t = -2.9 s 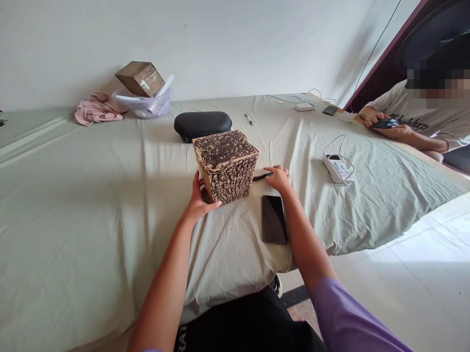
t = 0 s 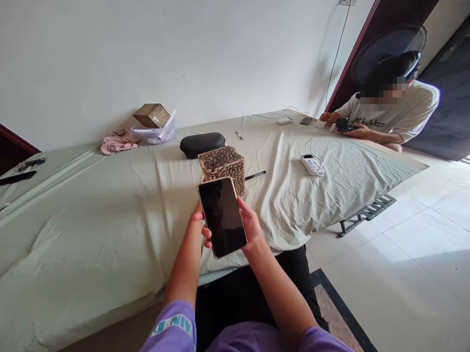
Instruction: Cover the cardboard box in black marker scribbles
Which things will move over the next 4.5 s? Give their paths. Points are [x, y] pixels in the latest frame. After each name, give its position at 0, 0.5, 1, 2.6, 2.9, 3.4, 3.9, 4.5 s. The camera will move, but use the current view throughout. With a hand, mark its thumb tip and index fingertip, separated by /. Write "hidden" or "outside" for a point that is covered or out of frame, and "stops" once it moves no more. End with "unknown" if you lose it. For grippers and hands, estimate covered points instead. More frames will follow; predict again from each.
scribbled cardboard box: hidden hidden hidden [220, 170] [220, 173] [231, 167] [214, 189] [217, 181]
black smartphone with pale case: [222, 217] [225, 217] hidden [256, 200] stops

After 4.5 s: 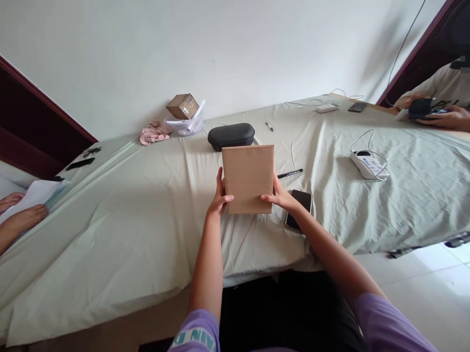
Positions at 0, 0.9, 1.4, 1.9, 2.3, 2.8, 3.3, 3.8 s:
scribbled cardboard box: [248, 179] [249, 167] [265, 169] [262, 179] [251, 181] [248, 181] [247, 174] [246, 174]
left hand: [233, 194]/[220, 167] [236, 192]/[240, 175] [255, 203]/[236, 169] [238, 199]/[237, 170] [236, 189]/[226, 168] [230, 190]/[226, 171] [246, 192]/[234, 174] [246, 192]/[235, 174]
right hand: [260, 197]/[270, 161] [279, 178]/[274, 166] [263, 200]/[262, 186] [261, 202]/[269, 166] [257, 199]/[270, 162] [258, 200]/[272, 160] [280, 185]/[271, 171] [282, 174]/[280, 175]

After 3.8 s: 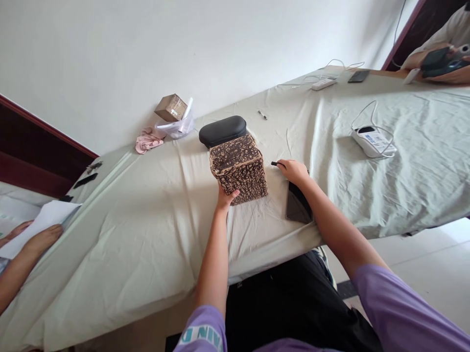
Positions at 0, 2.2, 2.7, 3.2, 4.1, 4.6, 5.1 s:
scribbled cardboard box: [239, 170] hidden hidden [253, 169] [246, 165] [241, 164] [241, 166]
black marker: [283, 165] [198, 121] [199, 119] [207, 125] [309, 139] [297, 156] [292, 166]
right hand: [278, 165]/[276, 165] [217, 139]/[223, 143] [220, 139]/[227, 140] [220, 134]/[220, 138] [298, 145]/[306, 129] [297, 154]/[297, 143] [298, 170]/[289, 166]

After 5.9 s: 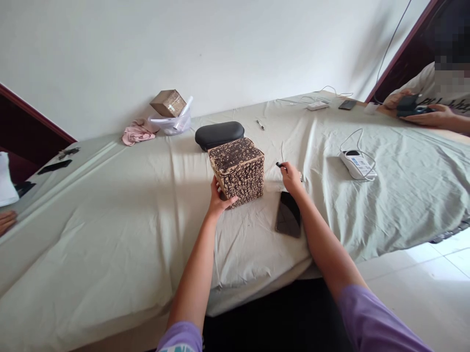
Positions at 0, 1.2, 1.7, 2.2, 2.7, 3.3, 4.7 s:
scribbled cardboard box: [238, 172] [232, 173] [244, 168] [253, 182] [251, 184] [249, 182] [235, 177]
black marker: [284, 167] [289, 178] stops
black marker cap: [280, 165] [280, 183] hidden hidden hidden hidden hidden
left hand: [237, 199]/[218, 175] [231, 197]/[230, 183] [224, 195]/[209, 171] [235, 210]/[209, 172] [232, 200]/[222, 181] [229, 205]/[210, 173] [212, 192]/[220, 179]
right hand: [281, 168]/[278, 170] [257, 199]/[270, 159] [265, 190]/[287, 151] [295, 168]/[269, 169] [282, 170]/[277, 173] [277, 189]/[271, 163] [260, 191]/[254, 168]

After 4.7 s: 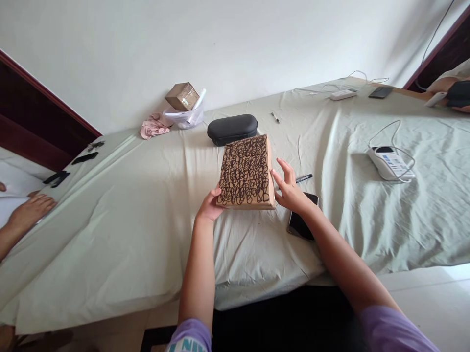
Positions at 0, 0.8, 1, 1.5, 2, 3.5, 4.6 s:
scribbled cardboard box: [246, 173] [238, 166] [244, 168] [256, 174] [252, 178] [248, 170] [247, 167]
black marker: [303, 178] [295, 183] [295, 182] [303, 180] [303, 180] [286, 179] [292, 181]
left hand: [222, 189]/[231, 175] [232, 194]/[213, 168] [237, 197]/[223, 168] [244, 207]/[229, 169] [231, 167]/[223, 141] [235, 175]/[233, 162] [233, 172]/[234, 164]
right hand: [272, 189]/[267, 164] [291, 190]/[281, 182] [289, 187]/[282, 185] [267, 189]/[271, 154] [259, 197]/[263, 160] [283, 179]/[280, 178] [290, 182]/[288, 170]

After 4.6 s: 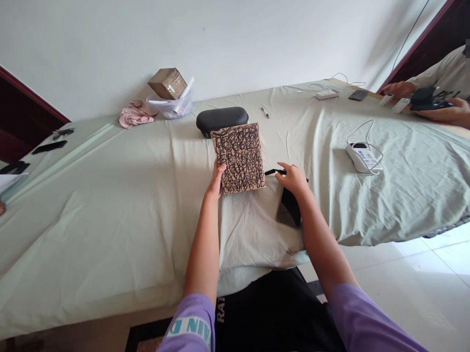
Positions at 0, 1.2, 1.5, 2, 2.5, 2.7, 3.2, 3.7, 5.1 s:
black marker: [281, 172] [285, 162] [291, 179] [281, 187] [280, 189] [279, 189] [277, 189] [289, 162] [278, 177]
right hand: [279, 174]/[277, 163] [286, 159]/[285, 153] [280, 166]/[276, 168] [263, 184]/[262, 182] [263, 186]/[264, 186] [262, 185]/[264, 184] [262, 185]/[264, 185] [285, 160]/[286, 153] [275, 180]/[272, 175]

